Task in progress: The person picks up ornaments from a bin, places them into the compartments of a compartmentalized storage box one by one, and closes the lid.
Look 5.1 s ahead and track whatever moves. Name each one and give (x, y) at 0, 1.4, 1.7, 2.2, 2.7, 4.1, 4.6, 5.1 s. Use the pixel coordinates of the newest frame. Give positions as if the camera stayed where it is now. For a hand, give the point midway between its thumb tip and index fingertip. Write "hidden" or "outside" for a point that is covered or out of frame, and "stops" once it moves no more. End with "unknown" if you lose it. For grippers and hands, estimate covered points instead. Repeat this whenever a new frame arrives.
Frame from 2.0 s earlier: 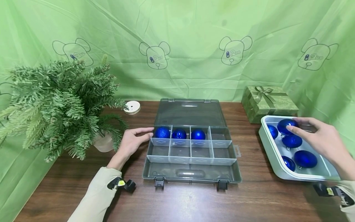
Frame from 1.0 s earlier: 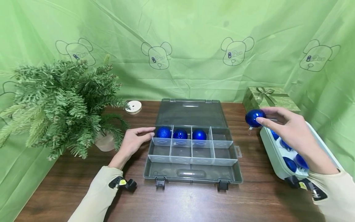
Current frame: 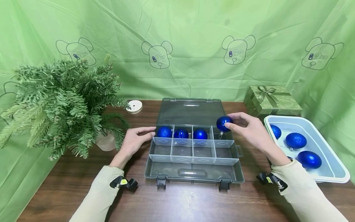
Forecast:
shiny blue ball ornament: (224, 124) (220, 134) stops
right hand: (227, 120) (222, 131) (227, 128) (246, 121) (270, 122) (295, 131) stops

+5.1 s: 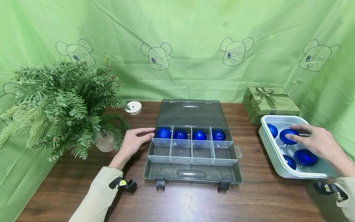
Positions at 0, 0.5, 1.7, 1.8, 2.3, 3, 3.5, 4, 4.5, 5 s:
glittery blue ball ornament: (289, 136) (289, 134) (221, 119) (216, 119) (190, 124) (169, 132) (163, 138) (162, 143) (162, 149) (162, 149)
right hand: (290, 132) (292, 130) (223, 115) (216, 115) (190, 121) (166, 128) (159, 134) (158, 139) (160, 139) (177, 129)

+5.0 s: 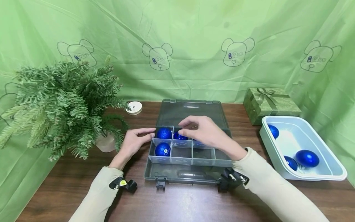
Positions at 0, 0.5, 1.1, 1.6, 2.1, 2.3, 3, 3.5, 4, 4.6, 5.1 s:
satin blue ball ornament: (307, 158) (307, 158) (307, 158) (307, 158) (307, 158) (307, 158) (307, 159) (302, 158) (303, 148) (292, 129) (270, 124)
right hand: (178, 130) (207, 122) (247, 121) (277, 126) (297, 136) (301, 140) (308, 154) (304, 155) (305, 146) (296, 129) (274, 122)

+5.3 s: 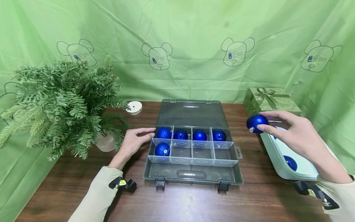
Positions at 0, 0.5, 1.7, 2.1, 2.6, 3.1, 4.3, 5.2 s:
satin blue ball ornament: (257, 123) (227, 125) (186, 142) (184, 144) (183, 147) (180, 151) stops
right hand: (261, 120) (229, 122) (184, 140) (182, 142) (180, 145) (190, 139) (267, 122) (276, 126)

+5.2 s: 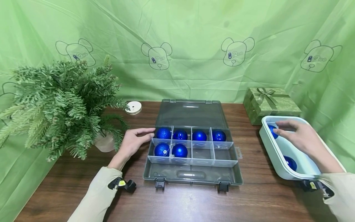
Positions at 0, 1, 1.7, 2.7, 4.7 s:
glittery blue ball ornament: (273, 131) (275, 136) (282, 129) (283, 131) (207, 137)
right hand: (276, 126) (275, 134) (288, 125) (289, 129) (208, 134)

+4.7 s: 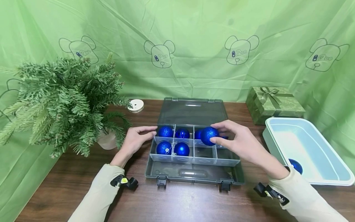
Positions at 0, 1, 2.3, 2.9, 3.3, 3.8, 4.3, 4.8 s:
glittery blue ball ornament: (210, 136) (206, 148) (205, 151) stops
right hand: (211, 134) (205, 148) (247, 132) (286, 134) (295, 144) (295, 156) (294, 161) (295, 157)

